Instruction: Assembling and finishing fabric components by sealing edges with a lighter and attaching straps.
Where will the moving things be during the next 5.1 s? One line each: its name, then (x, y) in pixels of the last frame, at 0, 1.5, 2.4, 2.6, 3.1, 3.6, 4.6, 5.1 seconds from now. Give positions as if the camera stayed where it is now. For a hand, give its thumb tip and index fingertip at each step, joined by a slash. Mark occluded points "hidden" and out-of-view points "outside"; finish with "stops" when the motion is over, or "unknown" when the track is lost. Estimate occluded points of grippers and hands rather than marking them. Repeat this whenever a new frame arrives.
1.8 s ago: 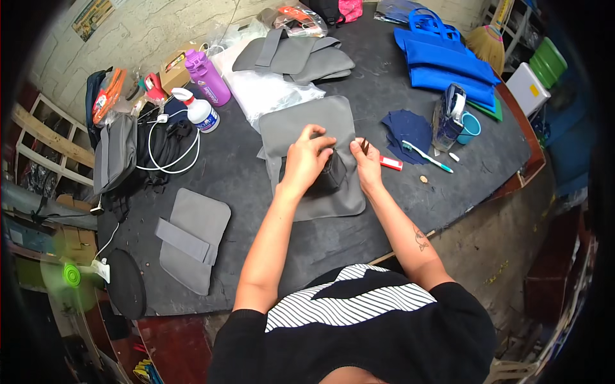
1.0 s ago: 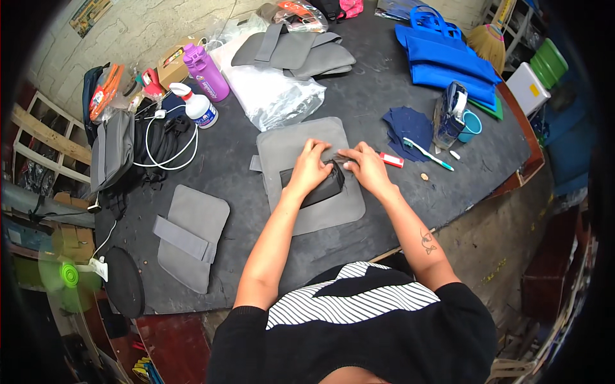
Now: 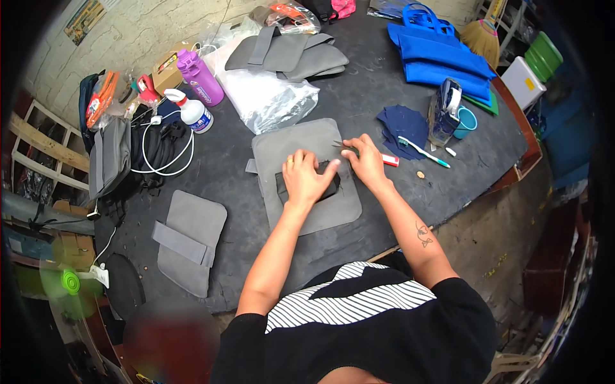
grey fabric panel with dark pocket: (307, 177) (313, 158) (318, 140) (318, 141) (322, 140) (318, 142) (317, 142) (322, 135)
green thread snips: (343, 145) (330, 142) (354, 130) (355, 130) (365, 128) (361, 129) (342, 132) (363, 135)
left hand: (330, 164)/(313, 168) (317, 143)/(301, 133) (324, 135)/(321, 137) (326, 134)/(318, 127) (321, 137)/(327, 137) (322, 139)/(322, 135) (324, 140)/(327, 136) (319, 128)/(321, 124)
right hand: (344, 156)/(345, 151) (336, 145)/(336, 137) (334, 136)/(335, 129) (338, 137)/(341, 130) (344, 134)/(352, 126) (338, 137)/(349, 130) (349, 138)/(351, 134) (345, 141)/(359, 132)

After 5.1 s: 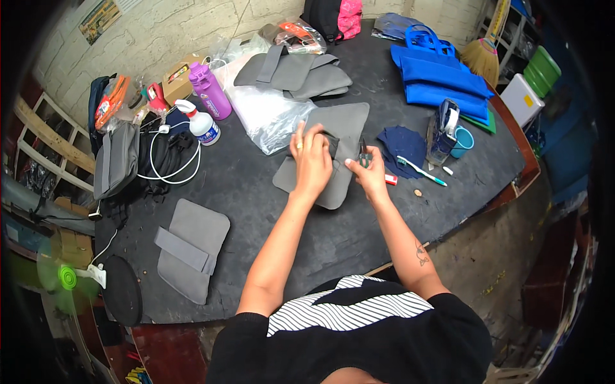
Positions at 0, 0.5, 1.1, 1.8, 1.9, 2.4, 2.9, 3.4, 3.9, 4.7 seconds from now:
grey fabric panel with dark pocket: (325, 154) (327, 158) (309, 174) (309, 174) (309, 173) (309, 173) (310, 173) (312, 171) (311, 173) (323, 170)
green thread snips: (363, 155) (365, 153) (353, 184) (337, 187) (336, 187) (353, 187) (338, 186) (367, 197) (414, 195) (414, 195)
red lighter: (390, 179) (390, 179) (390, 179) (390, 179) (390, 179) (390, 179) (390, 179) (390, 179) (377, 171) (348, 181)
left hand: (322, 147)/(324, 143) (332, 163)/(338, 158) (323, 182)/(324, 181) (322, 182)/(323, 181) (322, 181)/(323, 181) (331, 183)/(330, 183) (323, 180)/(322, 180) (354, 193)/(353, 191) (307, 174)/(279, 148) (313, 155)/(305, 143)
right hand: (346, 160)/(359, 151) (349, 161)/(352, 153) (353, 184)/(359, 170) (342, 189)/(343, 186) (340, 189)/(342, 186) (354, 190)/(357, 183) (343, 189)/(344, 182) (366, 201)/(369, 191) (376, 174)/(378, 162) (349, 184)/(358, 177)

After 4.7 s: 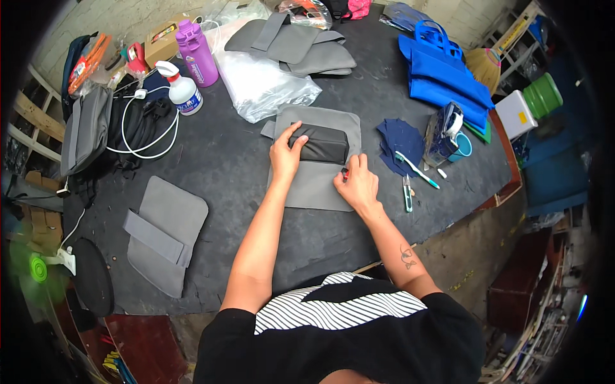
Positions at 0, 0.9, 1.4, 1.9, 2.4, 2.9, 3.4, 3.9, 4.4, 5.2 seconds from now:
grey fabric panel with dark pocket: (315, 156) (316, 154) (314, 150) (313, 150) (305, 158) (289, 169) (289, 169) (293, 167) (291, 182) (288, 179)
red lighter: (345, 174) (350, 173) (352, 168) (355, 144) (374, 156) (384, 179) (391, 181) (400, 187) (352, 198) (379, 186)
left hand: (305, 137)/(298, 123) (294, 137)/(292, 125) (281, 139)/(279, 128) (272, 140)/(269, 126) (255, 143)/(251, 129) (242, 161)/(231, 140) (233, 157)/(226, 136) (219, 167)/(209, 143) (284, 160)/(277, 140) (299, 188)/(291, 175)
right hand: (341, 173)/(351, 167) (346, 173)/(356, 168) (342, 165)/(355, 162) (344, 145)/(353, 138) (344, 155)/(354, 152) (334, 178)/(344, 170) (335, 179)/(344, 171) (335, 184)/(350, 178) (322, 200)/(333, 190) (356, 190)/(352, 183)

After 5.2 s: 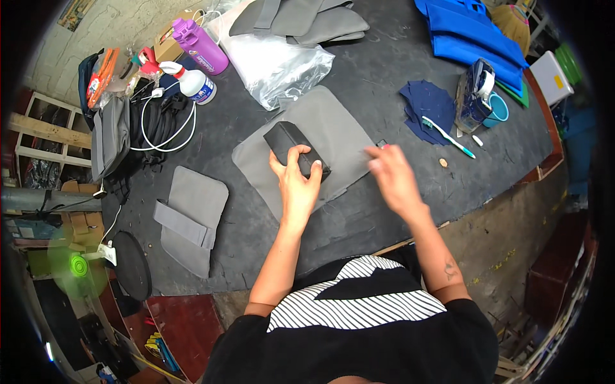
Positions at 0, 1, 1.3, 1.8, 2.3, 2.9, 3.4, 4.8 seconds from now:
grey fabric panel with dark pocket: (304, 155) (303, 155) (303, 156) (306, 155) (308, 155) (306, 154) hidden (316, 145)
green thread snips: hidden (352, 159) (347, 165) (357, 149) (342, 163) (352, 161) (339, 168) (401, 142)
left hand: (317, 163)/(307, 150) (313, 170)/(305, 154) (313, 170)/(306, 154) (312, 170)/(305, 155) (312, 170)/(306, 155) (325, 171)/(322, 160) unknown
right hand: (378, 162)/(375, 153) (341, 160)/(353, 157) (340, 169)/(350, 162) (344, 154)/(353, 150) (340, 167)/(348, 161) (348, 165)/(355, 162) (341, 173)/(346, 166) (403, 147)/(407, 141)

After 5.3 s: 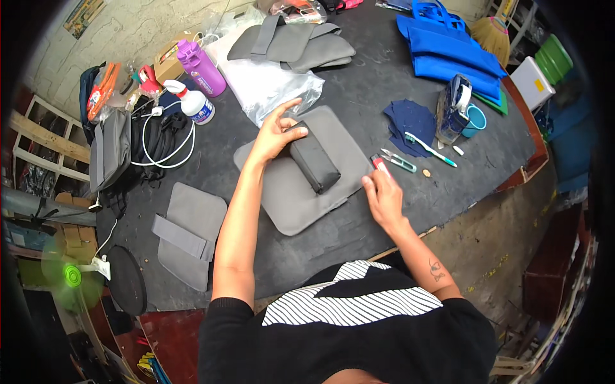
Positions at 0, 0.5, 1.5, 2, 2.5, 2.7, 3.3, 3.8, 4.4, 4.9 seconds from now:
grey fabric panel with dark pocket: (306, 169) (329, 162) (313, 165) stops
left hand: (306, 138)/(302, 108) (291, 178)/(306, 168) (282, 172)/(296, 161) (280, 177)/(286, 171) (293, 177)/(288, 167) (303, 179)/(289, 169) (308, 176)/(296, 155) (286, 172)/(282, 155) (306, 192)/(300, 166) unknown
right hand: (366, 179)/(372, 175) (369, 142)/(370, 127) (294, 200)/(287, 168) (297, 192)/(306, 156) (347, 140)/(354, 142) (329, 152)/(347, 148) (335, 150)/(340, 141) (316, 175)/(324, 143) (318, 180)/(323, 149) (330, 174)/(339, 144)

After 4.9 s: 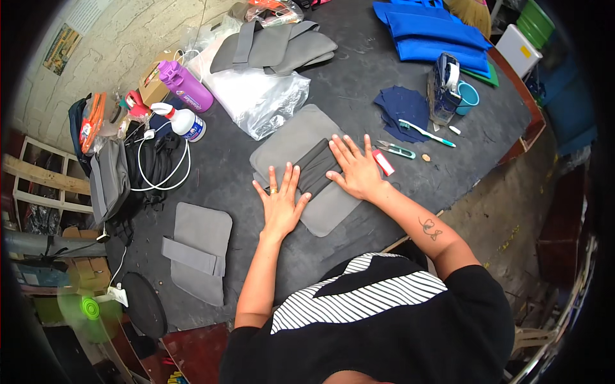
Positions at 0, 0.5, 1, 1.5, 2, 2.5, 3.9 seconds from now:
grey fabric panel with dark pocket: (314, 170) (317, 166) (305, 137) (308, 135) (298, 137) (286, 134) (306, 113)
right hand: (329, 174)/(333, 142) (386, 147)/(391, 137) (340, 159)/(351, 114) (323, 157)/(323, 138) (323, 151)/(314, 136) (325, 124)/(316, 98) (298, 138)/(321, 109)

